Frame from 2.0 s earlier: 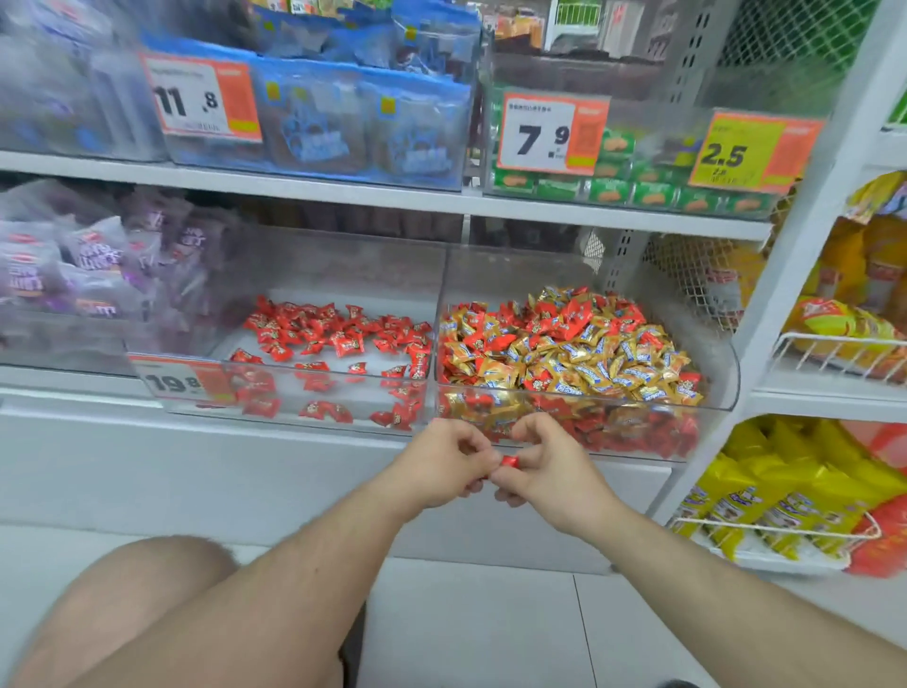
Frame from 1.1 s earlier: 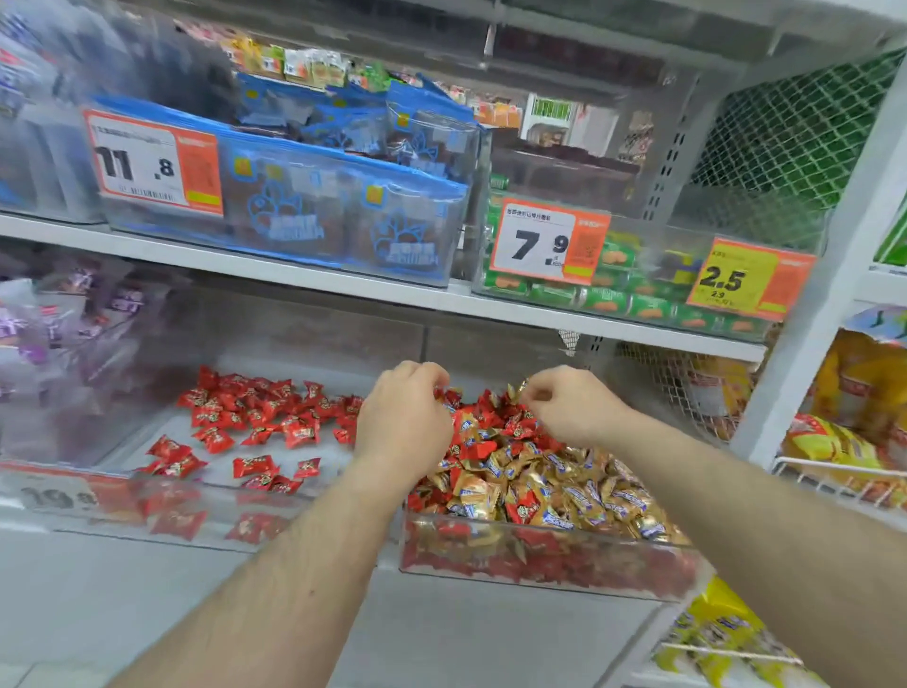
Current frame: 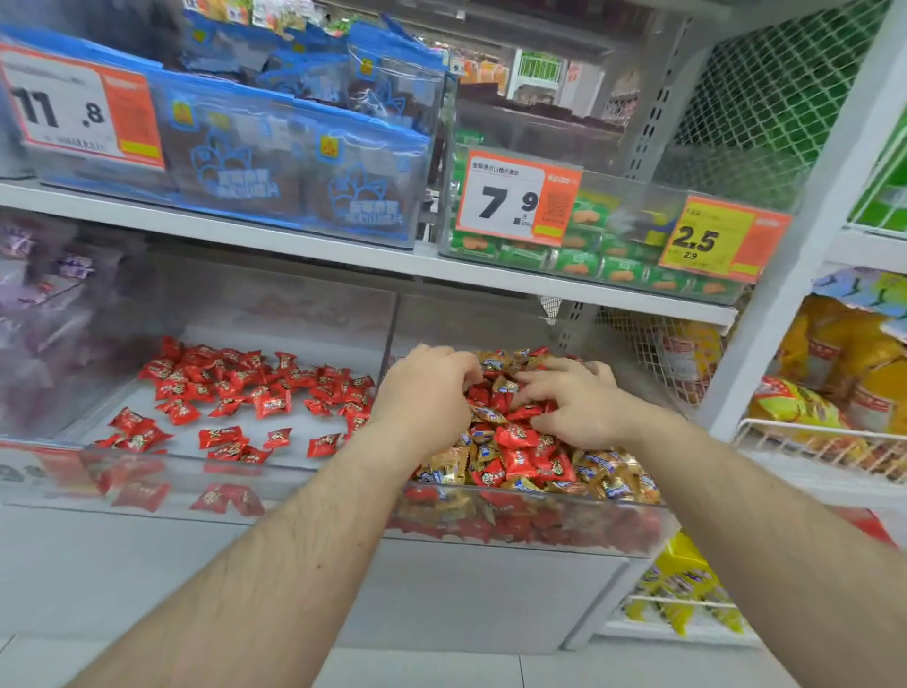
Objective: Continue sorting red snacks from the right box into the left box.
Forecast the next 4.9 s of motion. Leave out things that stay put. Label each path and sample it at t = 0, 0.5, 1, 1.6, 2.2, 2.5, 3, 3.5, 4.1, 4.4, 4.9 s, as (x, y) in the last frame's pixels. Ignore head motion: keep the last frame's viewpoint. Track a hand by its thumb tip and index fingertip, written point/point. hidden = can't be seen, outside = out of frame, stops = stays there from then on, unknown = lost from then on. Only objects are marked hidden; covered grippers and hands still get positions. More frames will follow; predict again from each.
handful of red wrapped candies: hidden hidden hidden hidden hidden (492, 442) (338, 363) (256, 399) hidden hidden hidden
handful of red wrapped candies: hidden hidden (586, 428) (573, 419) (560, 411) (550, 422) (437, 380) (291, 425) hidden hidden hidden
handful of red wrapped candies: hidden hidden hidden hidden hidden hidden hidden hidden hidden (525, 428) (613, 395)
left hand: (446, 386)/(478, 372) (533, 444)/(529, 422) (443, 396)/(480, 393) (492, 453)/(481, 424) (512, 448)/(492, 431) (497, 455)/(485, 434) (356, 369)/(328, 369) (256, 428)/(249, 354) (431, 379)/(455, 360) (419, 395)/(447, 378) (454, 383)/(478, 400)
right hand: (527, 418)/(498, 404) (548, 452)/(564, 442) (565, 431)/(574, 424) (513, 458)/(547, 461) (560, 424)/(546, 374) (542, 421)/(547, 402) (420, 378)/(418, 357) (296, 421)/(285, 411) (536, 413)/(522, 415) (512, 435)/(525, 403) (603, 405)/(614, 399)

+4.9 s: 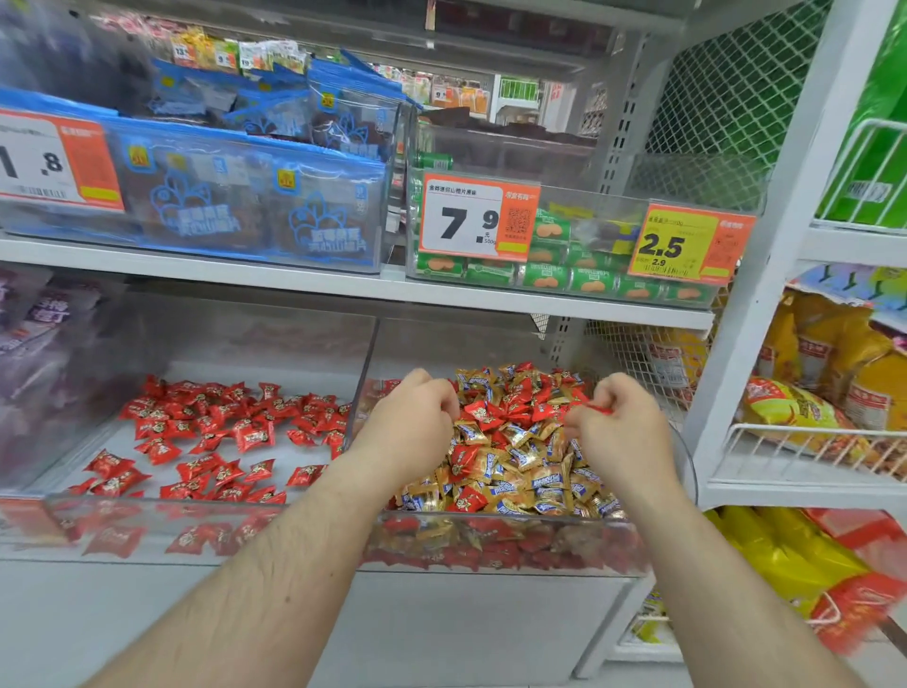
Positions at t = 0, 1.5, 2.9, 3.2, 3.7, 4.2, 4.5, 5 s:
handful of red wrapped candies: (453, 386) (474, 393) hidden hidden hidden hidden hidden hidden
handful of red wrapped candies: (592, 409) (534, 414) (370, 394) hidden hidden hidden hidden hidden
left hand: (430, 405)/(455, 422) (483, 388)/(485, 396) (298, 398)/(300, 385) (378, 375)/(354, 356) (369, 381)/(352, 361) (366, 381)/(357, 359) (394, 381)/(426, 350) (480, 429)/(485, 425)
right hand: (583, 420)/(593, 413) (524, 413)/(518, 409) (354, 389)/(338, 396) (447, 377)/(435, 390) (380, 390)/(380, 405) (418, 413)/(427, 429) (459, 404)/(469, 425) (548, 445)/(550, 460)

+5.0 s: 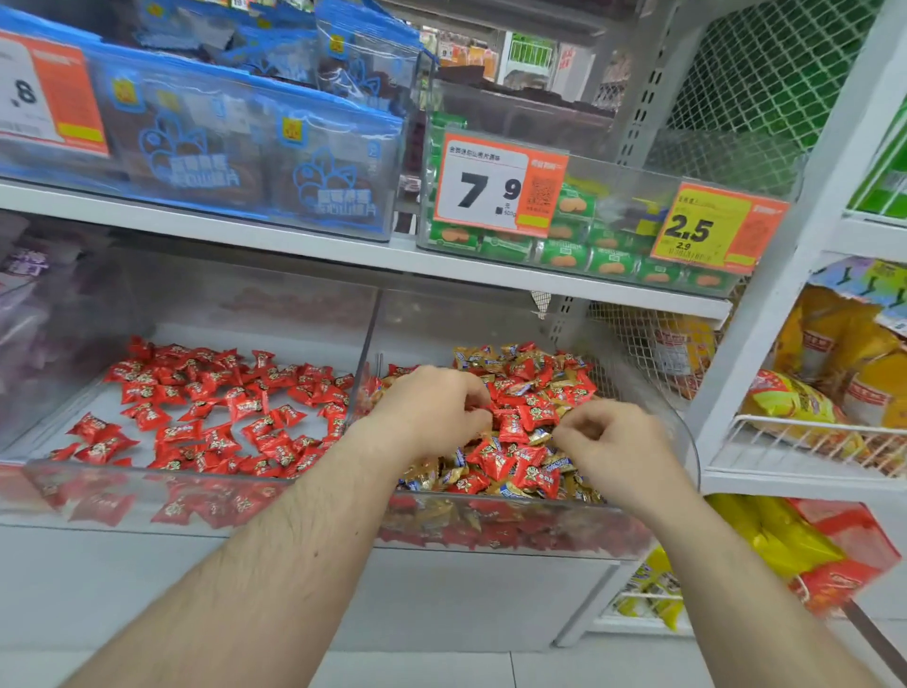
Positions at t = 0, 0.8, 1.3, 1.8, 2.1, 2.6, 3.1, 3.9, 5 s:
handful of red wrapped candies: hidden hidden hidden hidden (500, 428) (414, 335) (264, 371) hidden hidden
handful of red wrapped candies: hidden hidden (565, 410) (535, 420) (555, 422) (573, 397) (282, 397) hidden hidden
left hand: (484, 410)/(489, 406) (487, 470)/(497, 457) (445, 404)/(458, 396) (536, 462)/(511, 433) (522, 450)/(504, 406) (444, 337)/(429, 343) (269, 381)/(271, 391) (428, 371)/(457, 362) (429, 371)/(448, 377)
right hand: (554, 429)/(556, 445) (512, 454)/(515, 439) (561, 424)/(569, 418) (527, 429)/(527, 388) (528, 431)/(542, 416) (546, 402)/(541, 373) (283, 399)/(267, 377) (517, 383)/(501, 382) (528, 414)/(510, 402)

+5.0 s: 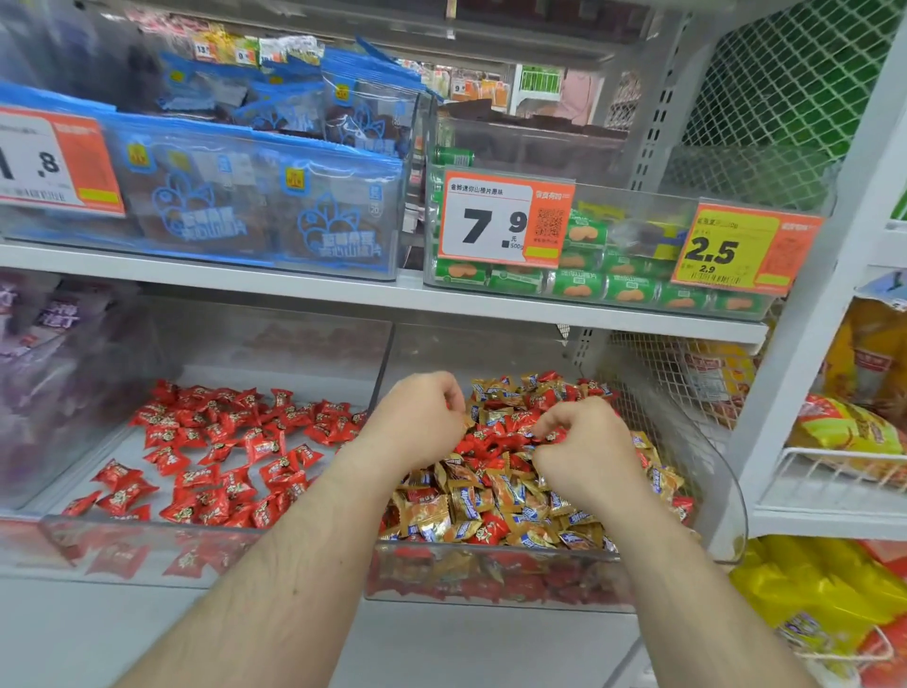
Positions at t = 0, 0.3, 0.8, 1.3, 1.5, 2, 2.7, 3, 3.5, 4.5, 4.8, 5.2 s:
handful of red wrapped candies: hidden hidden hidden hidden hidden (382, 349) (252, 413) hidden hidden hidden hidden hidden
handful of red wrapped candies: hidden hidden (615, 386) (641, 426) (613, 427) (522, 391) (278, 433) hidden hidden hidden hidden hidden
left hand: (443, 409)/(462, 415) (469, 450)/(448, 431) (456, 402)/(465, 404) (463, 438)/(473, 438) (496, 417)/(491, 429) (375, 344)/(373, 366) (258, 418)/(259, 399) (337, 392)/(343, 369) (388, 404)/(368, 372) (386, 392)/(402, 353) (448, 414)/(486, 397) (511, 461)/(522, 427)
right hand: (549, 453)/(529, 440) (516, 444)/(503, 426) (633, 393)/(622, 376) (606, 418)/(623, 427) (596, 422)/(610, 414) (509, 390)/(510, 408) (250, 444)/(256, 419) (421, 413)/(404, 425) (431, 394)/(416, 398) (527, 455)/(499, 441) (563, 502)/(527, 437) (600, 473)/(576, 432)

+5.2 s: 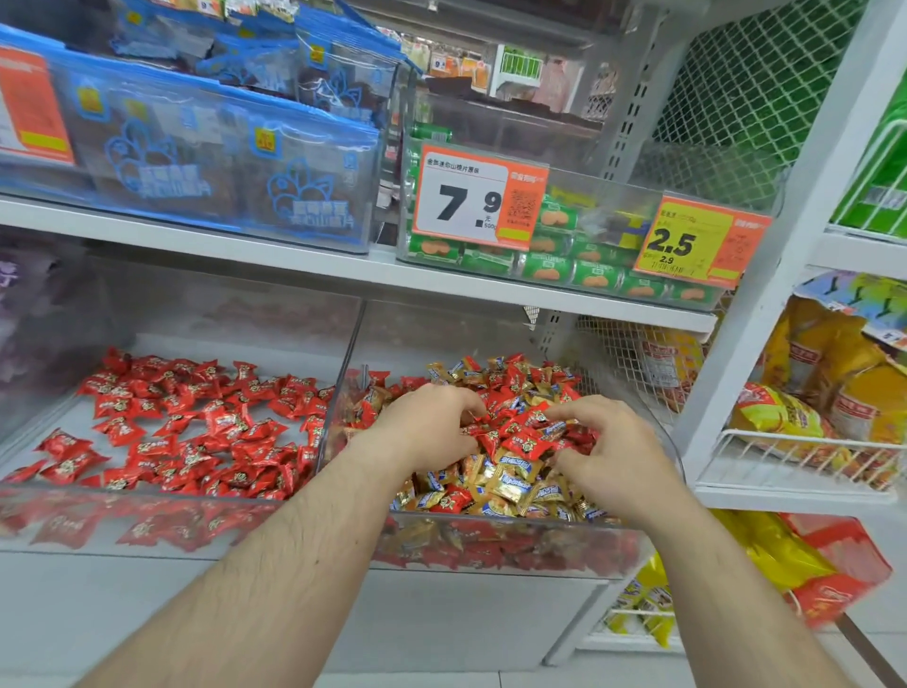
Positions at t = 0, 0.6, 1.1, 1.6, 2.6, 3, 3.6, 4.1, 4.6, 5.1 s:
handful of red wrapped candies: hidden hidden hidden (484, 419) (449, 390) (330, 352) (199, 414) hidden hidden hidden
handful of red wrapped candies: hidden (564, 432) (608, 445) (586, 465) (544, 424) (468, 400) (224, 435) hidden hidden hidden
left hand: (475, 437)/(487, 405) (430, 431)/(469, 422) (486, 431)/(465, 423) (513, 430)/(504, 420) (450, 400)/(438, 394) (339, 374)/(314, 364) (181, 437)/(226, 397) (356, 373)/(331, 353) (350, 376)/(339, 348) (371, 406)/(396, 393)
right hand: (558, 449)/(538, 411) (547, 435)/(542, 417) (573, 449)/(589, 457) (541, 472)/(586, 475) (531, 425)/(530, 408) (443, 396)/(446, 388) (235, 441)/(201, 419) (466, 382)/(427, 390) (404, 407)/(377, 406) (446, 410)/(422, 425)

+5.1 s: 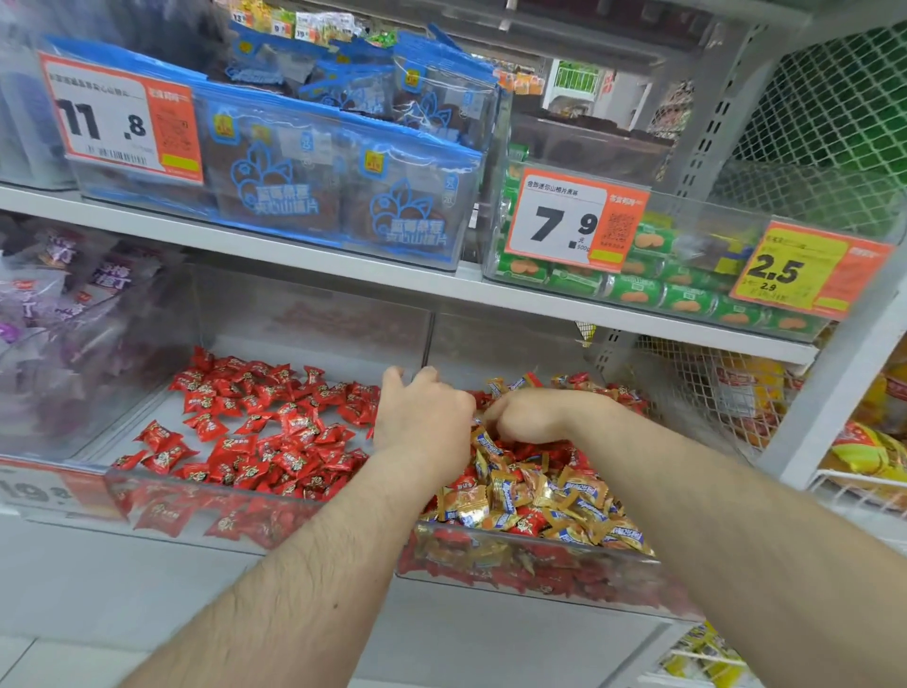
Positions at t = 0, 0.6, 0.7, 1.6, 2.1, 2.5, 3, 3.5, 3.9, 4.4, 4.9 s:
handful of red wrapped candies: hidden hidden hidden hidden hidden (566, 448) (577, 429) (569, 426) (532, 402) (334, 381) (198, 385)
handful of red wrapped candies: hidden hidden hidden hidden hidden (617, 491) (724, 452) (681, 476) (676, 459) (447, 386) (308, 362)
left hand: (446, 420)/(468, 408) (466, 410)/(486, 411) (494, 412)/(518, 409) (556, 445)/(583, 432) (612, 486)/(569, 473) (572, 450)/(564, 459) (582, 432)/(574, 439) (562, 431)/(559, 443) (537, 422)/(551, 415) (384, 375)/(379, 396) (250, 371)/(228, 409)
right hand: (516, 428)/(489, 441) (553, 391)/(557, 461) (580, 395)/(564, 457) (625, 503)/(638, 481) (698, 488)/(679, 496) (608, 496)/(605, 476) (715, 454)/(716, 446) (651, 475)/(674, 485) (622, 447)/(645, 448) (387, 379)/(432, 404) (268, 380)/(296, 377)

